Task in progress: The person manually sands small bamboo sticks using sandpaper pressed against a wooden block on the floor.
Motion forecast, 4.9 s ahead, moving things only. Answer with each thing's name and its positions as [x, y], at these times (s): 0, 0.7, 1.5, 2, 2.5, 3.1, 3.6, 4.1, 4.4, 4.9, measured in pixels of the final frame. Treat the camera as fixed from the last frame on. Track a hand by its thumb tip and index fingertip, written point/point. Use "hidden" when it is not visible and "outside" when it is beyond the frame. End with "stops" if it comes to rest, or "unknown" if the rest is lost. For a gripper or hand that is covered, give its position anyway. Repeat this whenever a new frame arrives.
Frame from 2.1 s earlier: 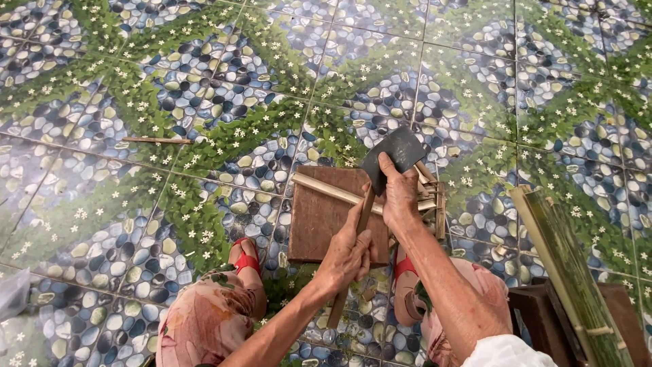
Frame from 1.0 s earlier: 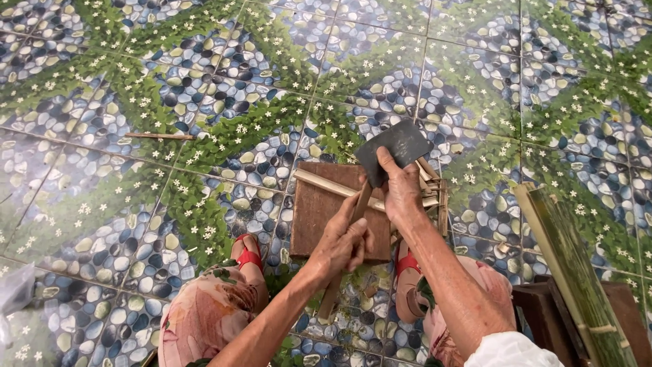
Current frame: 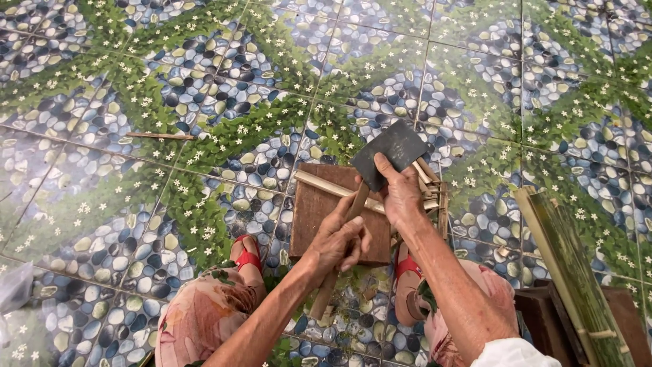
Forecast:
dark sandpaper sheet: [389, 154] [399, 152] [392, 154] [420, 147] [368, 169] [317, 242] [316, 241] [337, 221] [389, 158] [395, 153]
flat brown bamboo stick: [343, 243] [347, 239] [342, 237] [344, 227] [298, 193] [279, 197] [282, 200] [293, 189] [318, 216] [336, 232]
left hand: [357, 217]/[364, 191] [361, 222]/[368, 196] [358, 213]/[364, 189] [352, 206]/[361, 188] [295, 173]/[300, 161] [242, 150]/[242, 140] [222, 148]/[248, 149] [287, 168]/[295, 163] [328, 186]/[331, 172] [351, 213]/[357, 199]
right hand: [376, 151]/[376, 159] [390, 147]/[379, 160] [379, 150]/[377, 154] [411, 142]/[412, 144] [356, 175]/[357, 161] [314, 249]/[327, 252] [320, 249]/[316, 244] [331, 230]/[327, 217] [371, 163]/[379, 152] [377, 155]/[387, 150]

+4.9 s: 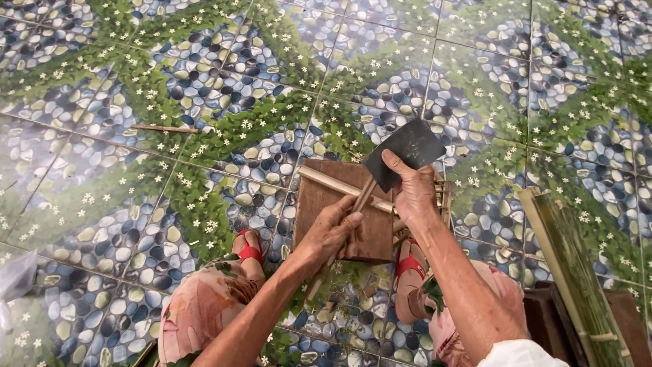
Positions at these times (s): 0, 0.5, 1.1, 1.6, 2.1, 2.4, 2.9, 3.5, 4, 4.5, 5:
dark sandpaper sheet: [403, 153] [403, 155] [398, 157] [401, 158] [407, 155] [410, 156] [430, 150] [399, 157] [398, 155] [425, 149] [402, 152]
flat brown bamboo stick: [342, 232] [347, 228] [347, 231] [350, 232] [352, 230] [350, 230] [336, 218] [341, 232] [345, 232] [347, 228] [346, 227]
left hand: [358, 213]/[364, 198] [355, 209]/[367, 206] [358, 213]/[367, 210] [363, 218]/[370, 214] [362, 212]/[372, 210] [360, 215]/[367, 211] [344, 201]/[347, 180] [356, 211]/[363, 201] [359, 213]/[371, 210] [355, 208]/[369, 208] [355, 203]/[370, 208]
right hand: [386, 154]/[395, 149] [383, 154]/[394, 150] [380, 152]/[393, 145] [385, 151]/[396, 147] [393, 149]/[402, 147] [390, 145]/[398, 148] [415, 142]/[424, 142] [378, 158]/[391, 149] [382, 151]/[391, 151] [412, 145]/[419, 144] [383, 151]/[393, 144]

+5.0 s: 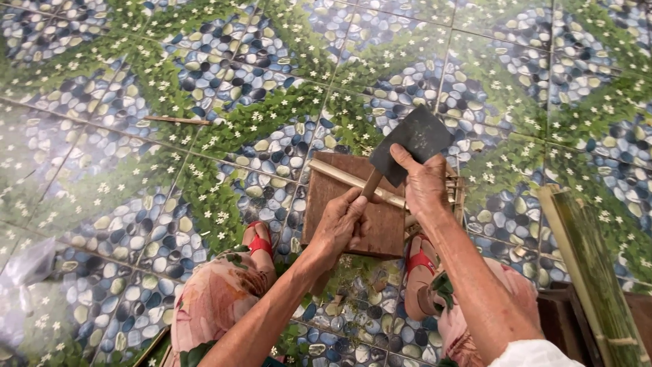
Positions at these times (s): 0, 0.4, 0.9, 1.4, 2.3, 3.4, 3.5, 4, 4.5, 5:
dark sandpaper sheet: [411, 145] [413, 142] [427, 141] [411, 144] [409, 139] [404, 143] [405, 142] [417, 141] [422, 140] [440, 136]
left hand: [361, 196]/[377, 201] [366, 201]/[376, 202] [362, 200]/[375, 204] [357, 198]/[371, 202] [356, 193]/[362, 205] [352, 195]/[363, 210] [355, 196]/[365, 211] [353, 191]/[361, 192] [361, 199]/[360, 185] [372, 214]/[367, 195]
right hand: [391, 144]/[402, 137] [394, 140]/[401, 134] [413, 134]/[418, 139] [396, 143]/[404, 138] [392, 142]/[396, 137] [387, 139]/[388, 144] [387, 137]/[388, 144] [399, 142]/[405, 138] [406, 141]/[416, 139] [430, 130]/[437, 139]

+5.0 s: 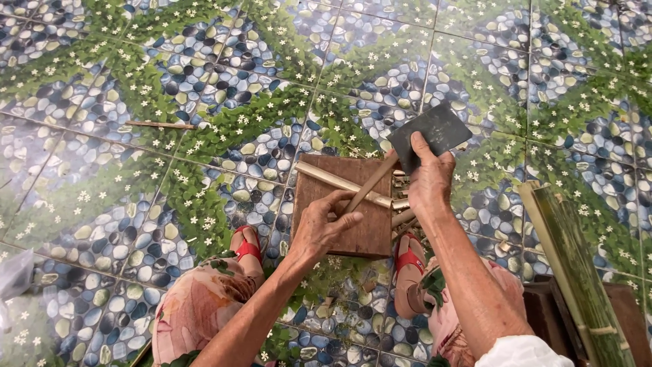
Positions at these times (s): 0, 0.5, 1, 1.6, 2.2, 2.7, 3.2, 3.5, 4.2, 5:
dark sandpaper sheet: [429, 137] [406, 144] [408, 145] [422, 140] [406, 145] [405, 146] [402, 147] [411, 141] [404, 146] [395, 148]
flat brown bamboo stick: [338, 218] [336, 224] [339, 224] [336, 222] [329, 217] [340, 222] [342, 222] [347, 223] [340, 224] [321, 219]
left hand: [363, 215]/[358, 196] [347, 201]/[356, 203] [350, 204]/[362, 208] [358, 209]/[358, 191] [347, 200]/[354, 179] [351, 202]/[359, 193] [348, 202]/[361, 198] [357, 206]/[366, 205] [346, 202]/[358, 202] [349, 205]/[347, 182]
right hand: [419, 131]/[426, 139] [386, 144]/[397, 138] [385, 143]/[398, 138] [407, 136]/[415, 140] [387, 143]/[397, 135] [383, 139]/[390, 137] [384, 146]/[394, 144] [393, 136]/[395, 139] [391, 144]/[396, 147] [381, 149]/[384, 150]

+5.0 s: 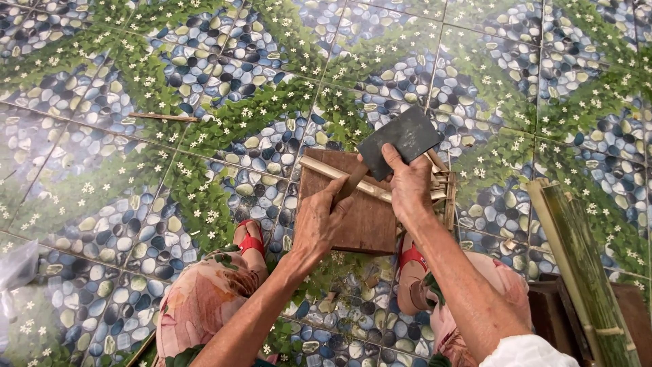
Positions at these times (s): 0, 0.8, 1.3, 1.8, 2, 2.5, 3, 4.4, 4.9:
dark sandpaper sheet: [399, 143] [416, 140] [406, 145] [415, 141] [403, 146] [415, 141] [414, 145] [411, 141] [445, 135]
flat brown bamboo stick: [323, 214] [328, 212] [328, 213] [332, 216] [330, 213] [329, 212] [318, 204] [316, 201] [318, 196]
right hand: [384, 143]/[388, 144] [398, 132]/[404, 124] [389, 136]/[398, 128] [399, 132]/[401, 124] [387, 138]/[393, 134] [398, 133]/[404, 135] [398, 142]/[402, 134] [394, 136]/[395, 126] [435, 125]/[438, 130]

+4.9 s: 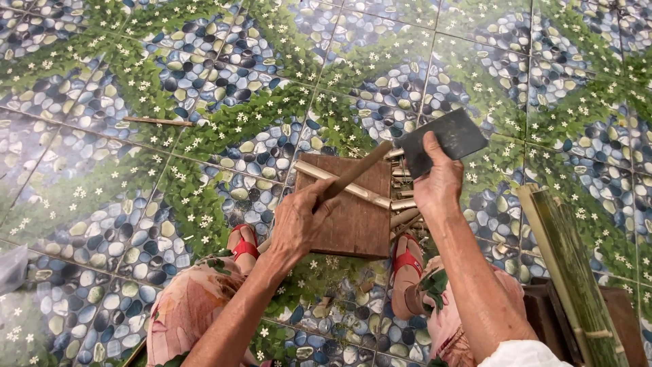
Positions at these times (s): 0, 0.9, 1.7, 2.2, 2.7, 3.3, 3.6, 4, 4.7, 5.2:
dark sandpaper sheet: [442, 143] [330, 224] [325, 228] [340, 211] [331, 217] [330, 220] [356, 193] [388, 159] stops
flat brown bamboo stick: [318, 203] [286, 173] [293, 191] [293, 189] [301, 192] [304, 193] [303, 193] [300, 211] [293, 216] [293, 217]
left hand: [341, 200]/[337, 183] [269, 154]/[280, 134] [232, 142]/[259, 139] [228, 141]/[250, 137] [250, 146]/[263, 129] [258, 146]/[273, 136] [304, 168]/[317, 170] [336, 189]/[336, 195] [335, 191]/[333, 200] [332, 194]/[333, 202]
right hand: [432, 133]/[435, 138] [323, 233]/[315, 219] [320, 233]/[319, 228] [332, 220]/[326, 203] [323, 225]/[318, 213] [323, 228]/[317, 214] [331, 209]/[341, 173] [363, 160]/[372, 146] [359, 164]/[367, 149] [361, 163]/[368, 151]

